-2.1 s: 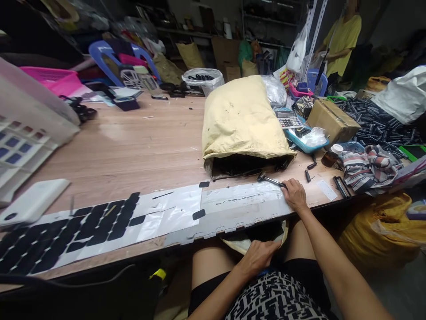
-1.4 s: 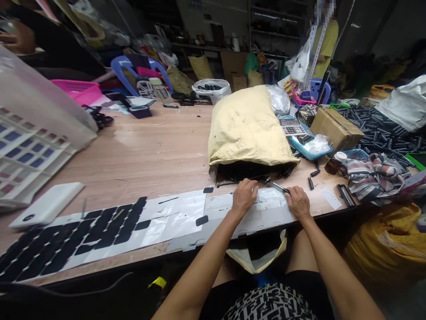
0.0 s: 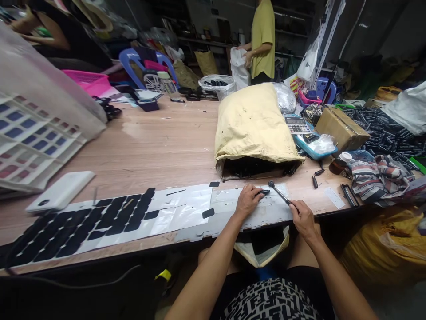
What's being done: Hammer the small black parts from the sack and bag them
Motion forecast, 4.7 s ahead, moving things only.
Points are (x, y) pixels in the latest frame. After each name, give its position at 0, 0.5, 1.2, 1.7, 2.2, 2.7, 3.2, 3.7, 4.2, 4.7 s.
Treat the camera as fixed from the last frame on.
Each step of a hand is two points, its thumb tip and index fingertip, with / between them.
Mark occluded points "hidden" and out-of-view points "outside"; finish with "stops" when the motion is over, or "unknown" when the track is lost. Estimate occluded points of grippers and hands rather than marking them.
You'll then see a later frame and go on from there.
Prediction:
small metal hammer: (281, 195) (274, 199) (282, 189) (281, 191) (281, 189) (281, 189) (282, 195) (278, 199) (278, 188) (279, 186)
small black plastic part: hidden hidden hidden hidden hidden (255, 190) (262, 195) (261, 195) (262, 195) (259, 204)
left hand: (262, 194)/(264, 190) (262, 194)/(263, 192) (259, 191)/(261, 191) (268, 246)/(272, 240) (247, 170)/(240, 170) (255, 192)/(255, 190) (261, 198)/(261, 194) (261, 197)/(261, 194) (261, 197)/(261, 194) (260, 208)/(260, 204)
right hand: (292, 205)/(288, 202) (286, 207)/(282, 204) (290, 197)/(290, 193) (290, 198)/(291, 194) (291, 197)/(291, 194) (291, 197)/(291, 193) (293, 205)/(290, 200) (289, 210)/(284, 206) (290, 197)/(287, 193) (288, 193)/(288, 190)

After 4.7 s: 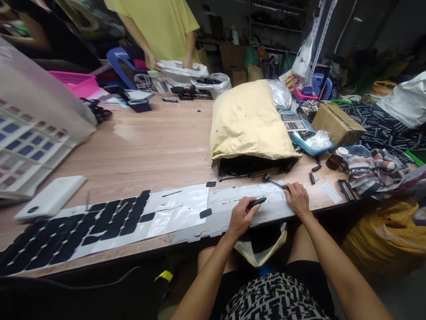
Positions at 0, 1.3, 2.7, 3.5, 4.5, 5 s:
small metal hammer: (277, 183) (276, 183) (276, 195) (277, 184) stops
left hand: (257, 205)/(258, 202) (233, 178)/(235, 175) (258, 193)/(259, 190) (259, 193)/(259, 190) (258, 182)/(256, 185) (251, 175)/(247, 172)
right hand: (286, 190)/(286, 186) (287, 191)/(286, 187) (288, 204)/(284, 201) (288, 191)/(287, 187) stops

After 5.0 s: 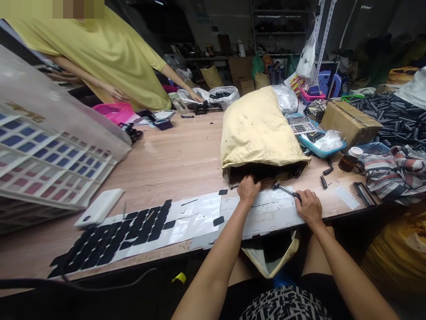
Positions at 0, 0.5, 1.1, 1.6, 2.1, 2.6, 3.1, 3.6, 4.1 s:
small metal hammer: (286, 190) (288, 191) (288, 194) (286, 199) (281, 201) (285, 189) stops
small black plastic part: hidden hidden hidden (256, 187) (256, 187) (256, 187) (256, 187) (257, 186) (273, 198)
left hand: (260, 181)/(256, 179) (269, 196)/(268, 194) (269, 199)/(269, 196) (268, 198)/(268, 195) (267, 198)/(268, 194) (266, 196)/(266, 197) (274, 254)/(277, 250) (253, 189)/(254, 185) (270, 200)/(271, 195)
right hand: (297, 198)/(297, 194) (297, 198)/(298, 192) (300, 204)/(296, 201) (298, 209)/(294, 205) (294, 209)/(290, 206) (295, 198)/(296, 194) stops

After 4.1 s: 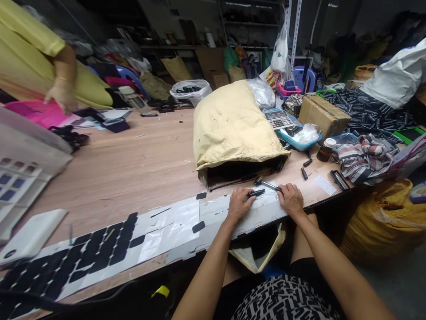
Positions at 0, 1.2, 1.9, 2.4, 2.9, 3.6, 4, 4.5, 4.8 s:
small metal hammer: (269, 186) (267, 191) (273, 181) (274, 181) (272, 181) (273, 182) (273, 181) (267, 191) (263, 193)
small black plastic part: (256, 193) (252, 191) (254, 190) (264, 232) hidden hidden hidden hidden hidden
left hand: (254, 196)/(254, 191) (252, 195)/(252, 191) (252, 192)/(252, 191) (260, 236)/(263, 231) (264, 241)/(267, 235) (246, 181)/(246, 179) (249, 195)/(250, 193) stops
right hand: (279, 192)/(279, 188) (278, 200)/(275, 197) (284, 186)/(284, 183) (283, 186)/(284, 182) (283, 188)/(283, 184) (283, 188)/(283, 185) (283, 188)/(283, 184) (279, 198)/(276, 195) (275, 201)/(272, 198)

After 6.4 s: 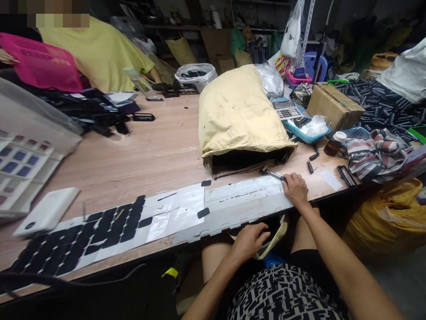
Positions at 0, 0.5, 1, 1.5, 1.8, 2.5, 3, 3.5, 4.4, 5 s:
small metal hammer: (274, 175) (273, 175) (273, 174) (272, 173) (272, 173) (271, 172) (271, 172) (271, 173) (271, 176) (266, 188)
small black plastic part: hidden hidden hidden (229, 203) (222, 226) (212, 250) (218, 259) (229, 232) (257, 183) (252, 184)
left hand: (268, 232)/(270, 230) (236, 170)/(238, 166) (234, 171)/(235, 168) (231, 208)/(230, 199) (226, 230)/(223, 222) (215, 256)/(211, 247) (223, 263)/(220, 252) (231, 236)/(231, 226) (255, 186)/(255, 184) (256, 186)/(256, 183)
right hand: (283, 182)/(284, 178) (283, 182)/(284, 178) (283, 181)/(283, 177) (282, 180)/(283, 176) (281, 180)/(282, 175) (281, 178)/(282, 174) (281, 178)/(282, 174) (282, 180)/(282, 175) (283, 184)/(281, 181) (279, 196)/(275, 193)

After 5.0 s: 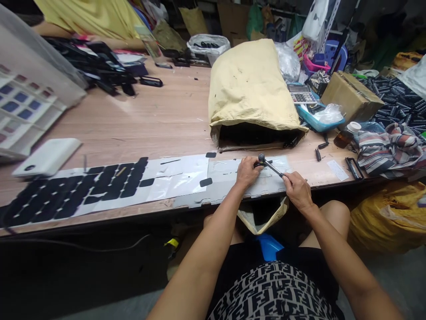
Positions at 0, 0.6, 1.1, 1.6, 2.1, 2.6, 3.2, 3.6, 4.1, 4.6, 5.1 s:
small metal hammer: (273, 168) (279, 159) (277, 158) (278, 158) (278, 158) (279, 158) (278, 158) (279, 159) (279, 159) (280, 171) (274, 172)
small black plastic part: (258, 164) (264, 163) (258, 201) (263, 202) hidden hidden hidden hidden hidden hidden hidden
left hand: (261, 166)/(262, 164) (261, 165)/(262, 163) (259, 204)/(259, 199) (261, 207)/(260, 201) (258, 207)/(259, 205) (266, 222)/(271, 219) (255, 154)/(257, 153) (253, 146)/(254, 144) (265, 171)/(267, 168) stops
right hand: (285, 177)/(281, 175) (289, 166)/(289, 163) (287, 167)/(288, 163) (287, 166)/(288, 163) (288, 166)/(289, 163) (288, 167)/(290, 163) (289, 166)/(289, 162) (288, 166)/(288, 163) (286, 166)/(288, 162) (290, 184)/(283, 174) (285, 185)/(279, 176)

